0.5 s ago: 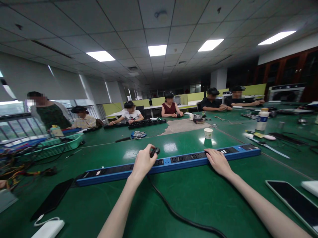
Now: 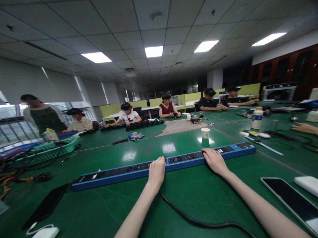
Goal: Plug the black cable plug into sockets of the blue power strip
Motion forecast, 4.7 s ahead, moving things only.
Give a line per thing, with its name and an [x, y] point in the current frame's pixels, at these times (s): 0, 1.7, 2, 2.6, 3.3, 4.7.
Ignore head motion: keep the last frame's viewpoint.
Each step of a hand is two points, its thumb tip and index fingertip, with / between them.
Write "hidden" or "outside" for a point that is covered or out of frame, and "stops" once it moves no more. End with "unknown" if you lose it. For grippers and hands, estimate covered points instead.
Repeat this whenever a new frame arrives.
black cable plug: [161, 162] [186, 158] [185, 157] [189, 140] [201, 149] hidden
left hand: [163, 161]/[164, 161] [191, 164]/[190, 157] [191, 160]/[188, 160] [172, 160]/[173, 157] stops
right hand: [205, 155]/[201, 151] [206, 155]/[202, 151] [199, 151]/[197, 149] [191, 140]/[185, 139] [200, 150]/[200, 149] unknown

